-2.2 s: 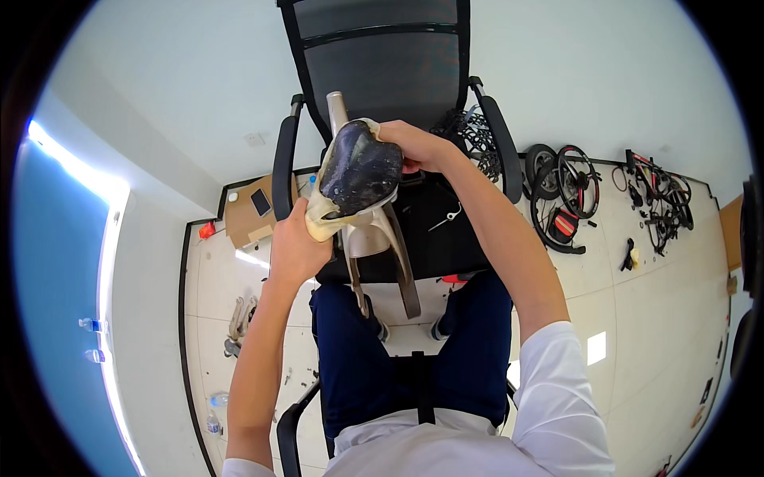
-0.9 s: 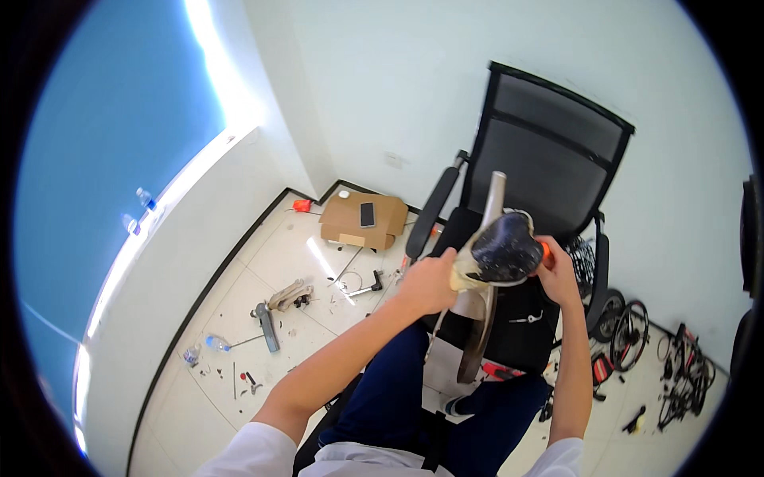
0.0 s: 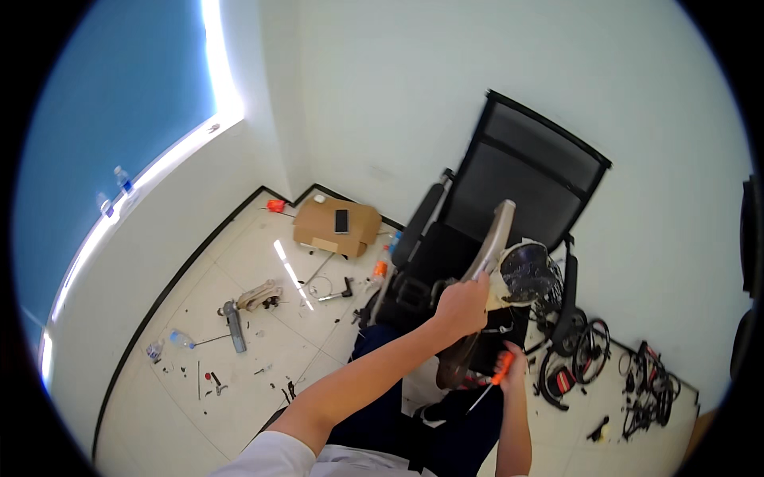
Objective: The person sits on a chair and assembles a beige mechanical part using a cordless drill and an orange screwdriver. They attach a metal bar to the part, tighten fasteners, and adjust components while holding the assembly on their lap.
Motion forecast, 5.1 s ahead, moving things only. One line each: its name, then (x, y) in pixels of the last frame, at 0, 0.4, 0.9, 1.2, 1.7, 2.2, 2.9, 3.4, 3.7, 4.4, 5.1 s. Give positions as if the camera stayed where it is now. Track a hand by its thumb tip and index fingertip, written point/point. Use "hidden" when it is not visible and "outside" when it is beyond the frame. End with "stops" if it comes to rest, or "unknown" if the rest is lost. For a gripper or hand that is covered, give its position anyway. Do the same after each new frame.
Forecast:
beige bicycle frame with saddle and pedals: (477, 284) (490, 295) (481, 295) (484, 294) (481, 301) (482, 300) (472, 292) (461, 297) stops
orange-handled screwdriver: (500, 373) (469, 392) (460, 395) (459, 394) (458, 401) (454, 401) (455, 394) hidden hidden hidden (460, 387)
left hand: (480, 310)/(479, 287) (522, 326)/(517, 304) (442, 363)/(427, 345) (452, 363)/(440, 353) (456, 372)/(439, 353) (447, 367)/(435, 354) (431, 349)/(423, 347) (446, 358)/(424, 345) (442, 366)/(423, 354) (448, 373)/(426, 357) (437, 366)/(431, 358)
right hand: (510, 344)/(504, 341) (466, 362)/(465, 363) (465, 360)/(459, 360) (468, 356)/(462, 355) (469, 363)/(465, 363) (465, 366)/(453, 361) (462, 355)/(453, 353) (454, 359)/(438, 356) (460, 360)/(443, 357) (460, 367)/(450, 366) (476, 370)/(468, 368)

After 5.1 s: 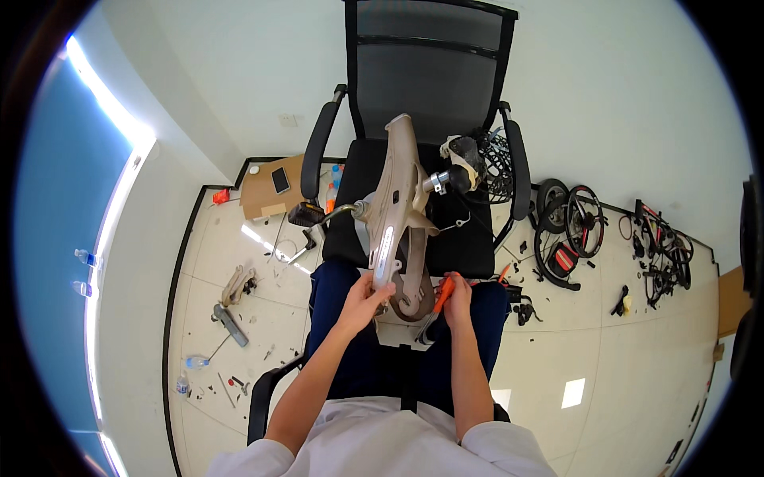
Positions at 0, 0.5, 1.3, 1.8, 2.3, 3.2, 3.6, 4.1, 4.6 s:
beige bicycle frame with saddle and pedals: (396, 205) (398, 204) (397, 207) (395, 206) (410, 208) (382, 203) (383, 219) stops
left hand: (392, 285)/(389, 278) (375, 297)/(377, 298) (370, 294)/(376, 295) (382, 241)/(384, 253) (422, 261)/(415, 259) (404, 267)/(385, 262) (417, 288)/(398, 276) (330, 282)/(320, 282) (324, 236)/(324, 233)
right hand: (453, 273)/(444, 274) (457, 276)/(448, 275) (448, 273)/(439, 274) (404, 278)/(418, 269) (401, 292)/(403, 278) (374, 281)/(374, 271) (385, 285)/(384, 280) (387, 286)/(383, 285) (389, 282)/(383, 286)

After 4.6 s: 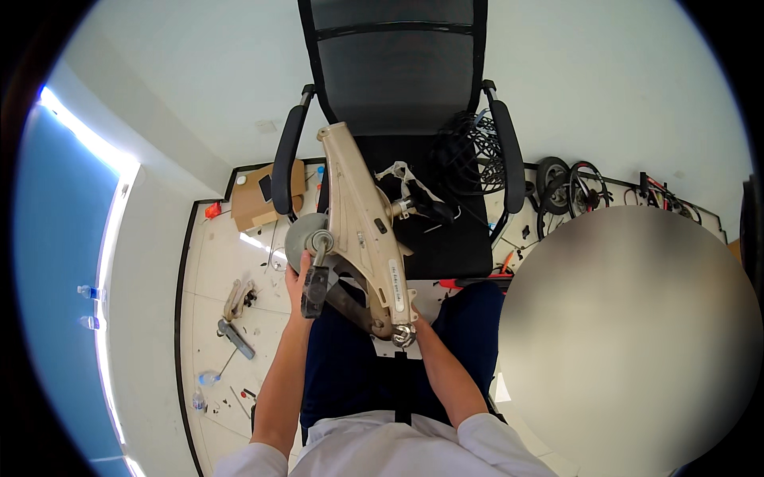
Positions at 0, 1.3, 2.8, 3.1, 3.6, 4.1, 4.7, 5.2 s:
beige bicycle frame with saddle and pedals: (361, 228) (388, 195) (403, 192) stops
orange-handled screwdriver: hidden (464, 268) (444, 226) (445, 225) (443, 226) (434, 224) (442, 228) (429, 220)
left hand: (303, 251)/(305, 247) (384, 148)/(357, 146) (399, 147)/(378, 141) (405, 148)/(382, 134) (403, 148)/(381, 135) (401, 148)/(382, 140) (404, 149)/(385, 141) (406, 151)/(385, 131)
right hand: (379, 290)/(374, 294) (466, 251)/(466, 251) (460, 221)/(457, 203) (459, 220)/(458, 201) (458, 222)/(457, 203) (439, 226)/(432, 212) (452, 229)/(450, 214) (426, 219)/(431, 216)

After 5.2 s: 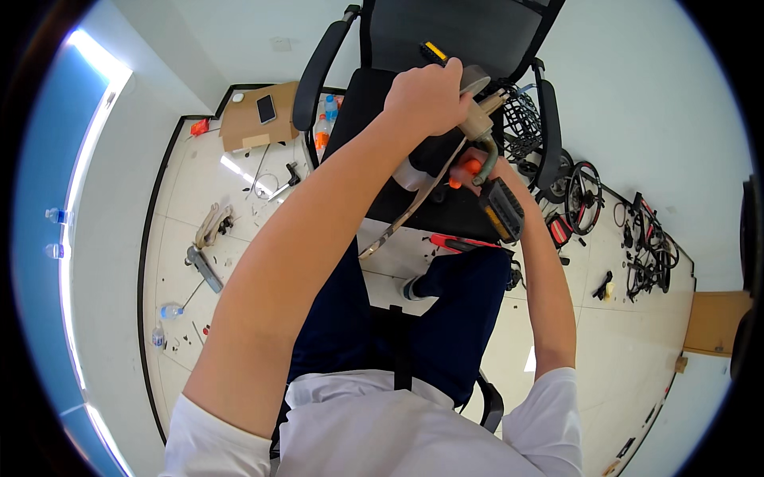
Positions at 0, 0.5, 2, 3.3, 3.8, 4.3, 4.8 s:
right hand: (463, 172)/(466, 170) (466, 181)/(471, 171) (469, 163)/(484, 154) (469, 181)/(477, 169) (476, 191)/(475, 174) (466, 167)/(479, 165) (484, 189)/(483, 172)

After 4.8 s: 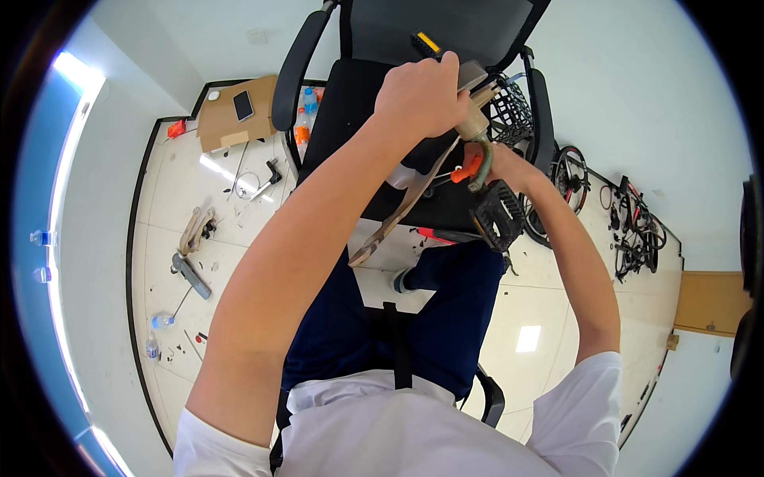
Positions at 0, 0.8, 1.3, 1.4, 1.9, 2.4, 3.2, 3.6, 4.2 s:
beige bicycle frame with saddle and pedals: (448, 144) (448, 147) (439, 146) (440, 149) (408, 157) (406, 155) (434, 137) (429, 139) (427, 140)
orange-handled screwdriver: (466, 169) (459, 179) (449, 168) (451, 170) (437, 183) (449, 175) (459, 176) (461, 175) (466, 176)
left hand: (463, 95)/(441, 72) (467, 99)/(445, 69) (467, 94)/(436, 79) (458, 99)/(434, 80) (358, 252)/(351, 245) (342, 263)/(342, 251) (359, 247)/(357, 232) stops
right hand: (474, 182)/(472, 165) (455, 187)/(458, 180) (442, 169)/(447, 166) (444, 170)/(449, 166) (436, 182)/(440, 168) (441, 183)/(448, 171) (454, 179)/(459, 170) (456, 173)/(479, 159) (474, 163)/(475, 154)

